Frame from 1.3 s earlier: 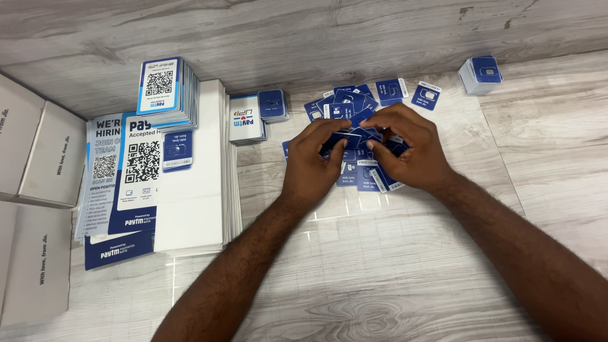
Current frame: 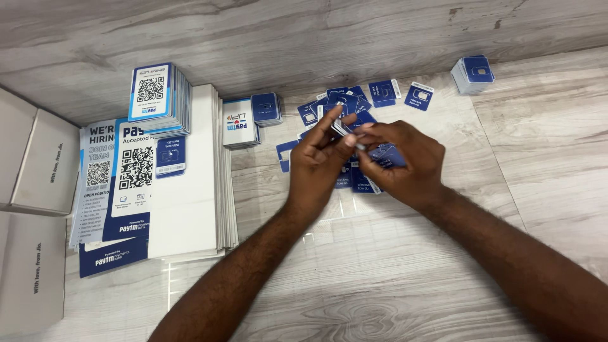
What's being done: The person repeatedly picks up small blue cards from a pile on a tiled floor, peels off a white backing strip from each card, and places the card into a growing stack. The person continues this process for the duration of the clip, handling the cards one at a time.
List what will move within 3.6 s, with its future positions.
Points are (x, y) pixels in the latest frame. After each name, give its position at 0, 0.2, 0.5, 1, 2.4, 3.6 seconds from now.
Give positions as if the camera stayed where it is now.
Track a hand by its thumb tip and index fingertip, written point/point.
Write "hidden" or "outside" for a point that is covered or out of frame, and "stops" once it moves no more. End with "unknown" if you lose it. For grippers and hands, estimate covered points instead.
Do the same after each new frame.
small bunch of blue SIM cards: (349, 135) (347, 134) (346, 134) (484, 51) (477, 68) (477, 68)
left hand: (350, 139)/(341, 106) (345, 138)/(343, 105) (341, 135)/(345, 111) (348, 140)/(334, 105) (352, 172)/(352, 106) (359, 159)/(356, 118)
right hand: (358, 146)/(368, 121) (355, 158)/(366, 113) (355, 157)/(361, 139) (487, 67)/(493, 67) (366, 167)/(376, 111) (363, 161)/(363, 115)

